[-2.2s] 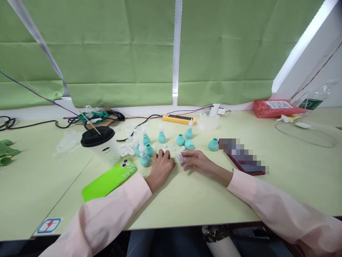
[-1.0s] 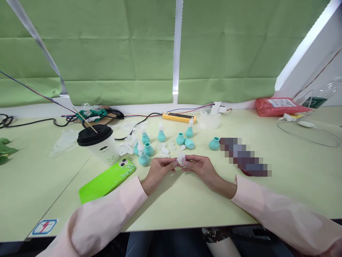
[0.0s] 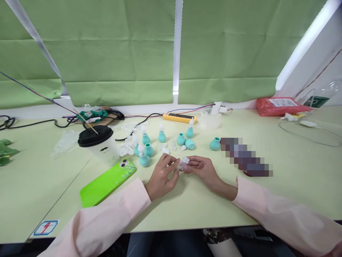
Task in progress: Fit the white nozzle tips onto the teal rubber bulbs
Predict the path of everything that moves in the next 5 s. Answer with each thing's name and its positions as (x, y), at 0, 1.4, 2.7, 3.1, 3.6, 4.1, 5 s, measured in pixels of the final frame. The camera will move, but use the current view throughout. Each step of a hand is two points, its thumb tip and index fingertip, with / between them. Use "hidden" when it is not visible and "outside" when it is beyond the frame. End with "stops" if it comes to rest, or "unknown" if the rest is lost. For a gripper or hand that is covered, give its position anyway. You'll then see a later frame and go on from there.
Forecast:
teal rubber bulb: (190, 144) (190, 156) (193, 166) (193, 168) (194, 169) (195, 172) (195, 168)
clear plastic nozzle base: (184, 164) (174, 153) (179, 167) (181, 166) (181, 167) (182, 172) (184, 163)
left hand: (178, 169)/(185, 162) (173, 155)/(175, 152) (179, 171)/(183, 164) (173, 171)/(183, 167) (177, 174)/(185, 168) (182, 175)/(186, 167) (164, 166)/(165, 164)
right hand: (185, 168)/(184, 160) (196, 158)/(192, 150) (189, 165)/(184, 162) (188, 163)/(182, 163) (189, 165)/(184, 165) (187, 179)/(184, 172) unknown

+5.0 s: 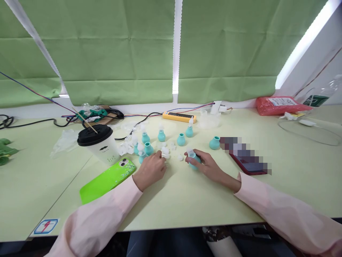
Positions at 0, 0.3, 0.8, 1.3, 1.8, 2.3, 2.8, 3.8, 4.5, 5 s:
teal rubber bulb: (194, 166) (194, 165) (194, 169) (195, 172) (195, 175) (201, 153) (194, 147) stops
clear plastic nozzle base: (183, 162) (184, 159) (182, 163) (184, 166) (183, 171) (192, 147) (195, 141) stops
white nozzle tip: hidden hidden (172, 160) (176, 162) (176, 168) (187, 144) (195, 136) stops
clear plastic nozzle base: (173, 147) (173, 147) (173, 147) (173, 147) (173, 147) (173, 147) (173, 147) (171, 147) (181, 158) (182, 162)
left hand: (163, 165)/(164, 163) (157, 165)/(161, 163) (176, 165)/(173, 158) (177, 167)/(176, 159) (177, 173)/(176, 168) (172, 155)/(174, 147) (168, 165)/(170, 166) (163, 167)/(167, 171) (176, 165)/(177, 160) (178, 167)/(178, 161)

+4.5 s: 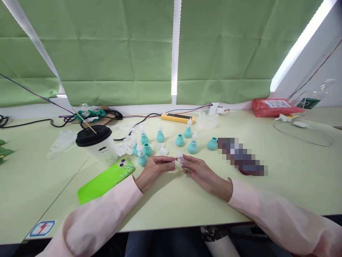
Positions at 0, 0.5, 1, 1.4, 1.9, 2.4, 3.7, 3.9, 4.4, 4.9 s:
clear plastic nozzle base: (180, 158) (181, 162) (181, 162) (181, 163) (181, 163) (183, 161) (184, 159) (182, 163) (193, 148) (193, 150)
left hand: (175, 165)/(176, 160) (177, 167)/(177, 161) (176, 167)/(177, 162) (176, 166)/(177, 163) (176, 169)/(181, 166) (176, 169)/(184, 163) (172, 172)/(183, 159) (173, 175)/(185, 161) (172, 157)/(177, 142) (183, 140)/(180, 135)
right hand: (183, 162)/(179, 157) (182, 167)/(181, 159) (183, 166)/(182, 160) (182, 167)/(182, 160) (182, 167)/(181, 163) (184, 165)/(183, 161) (185, 163)/(184, 160) (184, 166)/(184, 162) (194, 150)/(193, 150) (194, 151)/(191, 148)

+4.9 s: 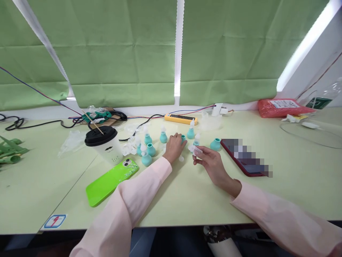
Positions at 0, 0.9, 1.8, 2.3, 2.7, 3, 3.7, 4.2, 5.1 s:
teal rubber bulb: (183, 140) (169, 170) (169, 169) (170, 166) (164, 160) (165, 162) (167, 165) (167, 167) (178, 145)
clear plastic nozzle base: (195, 151) (184, 164) (182, 171) (183, 165) (176, 157) (176, 160) (178, 164) (178, 165) (178, 147)
white nozzle tip: (181, 158) (181, 158) (181, 158) (182, 159) (183, 159) (184, 159) (184, 163) (184, 164) (181, 143)
left hand: (185, 141)/(183, 136) (176, 159)/(181, 163) (181, 179)/(177, 172) (182, 171)/(180, 163) (175, 160)/(174, 158) (176, 164)/(174, 161) (178, 168)/(178, 164) (179, 170)/(178, 165) (166, 163)/(170, 151)
right hand: (196, 152)/(193, 149) (188, 170)/(186, 161) (185, 175)/(181, 170) (185, 167)/(180, 159) (183, 163)/(179, 154) (184, 161)/(182, 161) (188, 166)/(184, 159) (186, 168)/(182, 161) (179, 134)/(179, 128)

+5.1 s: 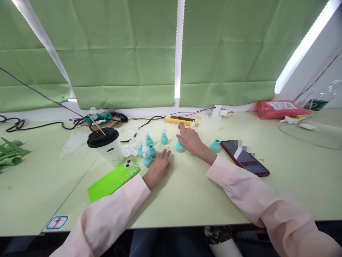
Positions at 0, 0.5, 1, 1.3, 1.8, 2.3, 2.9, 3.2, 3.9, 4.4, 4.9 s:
teal rubber bulb: (215, 146) (215, 146) (215, 146) (215, 146) (215, 146) (215, 146) (215, 146) (215, 146) (215, 146) (214, 146) (200, 161)
clear plastic nozzle base: (180, 148) (180, 138) stops
white nozzle tip: (182, 144) (180, 134) stops
clear plastic nozzle base: (167, 157) (167, 159) (168, 159) (170, 158) (175, 166) (177, 169) (174, 169) (173, 168) (177, 172) (177, 166) (176, 162)
left hand: (167, 163)/(171, 152) (167, 163)/(169, 157) (171, 162)/(171, 157) (174, 161)/(171, 155) (176, 162)/(175, 160) (176, 162)/(176, 164) (175, 163)/(175, 163) (174, 164)/(174, 162) (181, 174)/(182, 168) (177, 166)/(179, 162) (175, 162)/(177, 158)
right hand: (180, 135)/(180, 129) (174, 152)/(168, 153) (183, 159)/(181, 163) (185, 159)/(185, 164) (182, 165)/(179, 166) (181, 168)/(176, 167) (180, 168)/(175, 167) (172, 150)/(168, 149) (179, 146)/(175, 144) (211, 143)/(219, 146) (193, 163)/(195, 156)

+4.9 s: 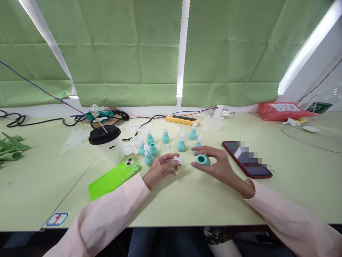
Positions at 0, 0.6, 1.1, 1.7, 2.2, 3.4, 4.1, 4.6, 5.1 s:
teal rubber bulb: (203, 161) (192, 171) (191, 171) (200, 164) (199, 164) (197, 172) (211, 143) (210, 145) (213, 142)
clear plastic nozzle base: (178, 161) (182, 169) (182, 169) (189, 157) (192, 158) (187, 168) (213, 137) (214, 136) (216, 136)
white nozzle tip: (172, 156) (172, 156) (172, 156) (172, 156) (173, 160) (181, 165) (214, 133) (216, 132) (217, 131)
left hand: (177, 162)/(179, 157) (183, 170)/(180, 168) (185, 173)/(181, 168) (172, 156)/(175, 147) (171, 164)/(173, 163) (181, 166)/(183, 162) (171, 153)/(175, 150) (167, 153)/(171, 151) (172, 156)/(179, 151)
right hand: (195, 162)/(198, 155) (192, 170)/(189, 172) (189, 176)/(188, 176) (190, 161)/(188, 163) (193, 163)/(190, 162) (189, 173)/(185, 167) (211, 138)/(211, 136) (210, 142)/(215, 128) (199, 159)/(199, 155)

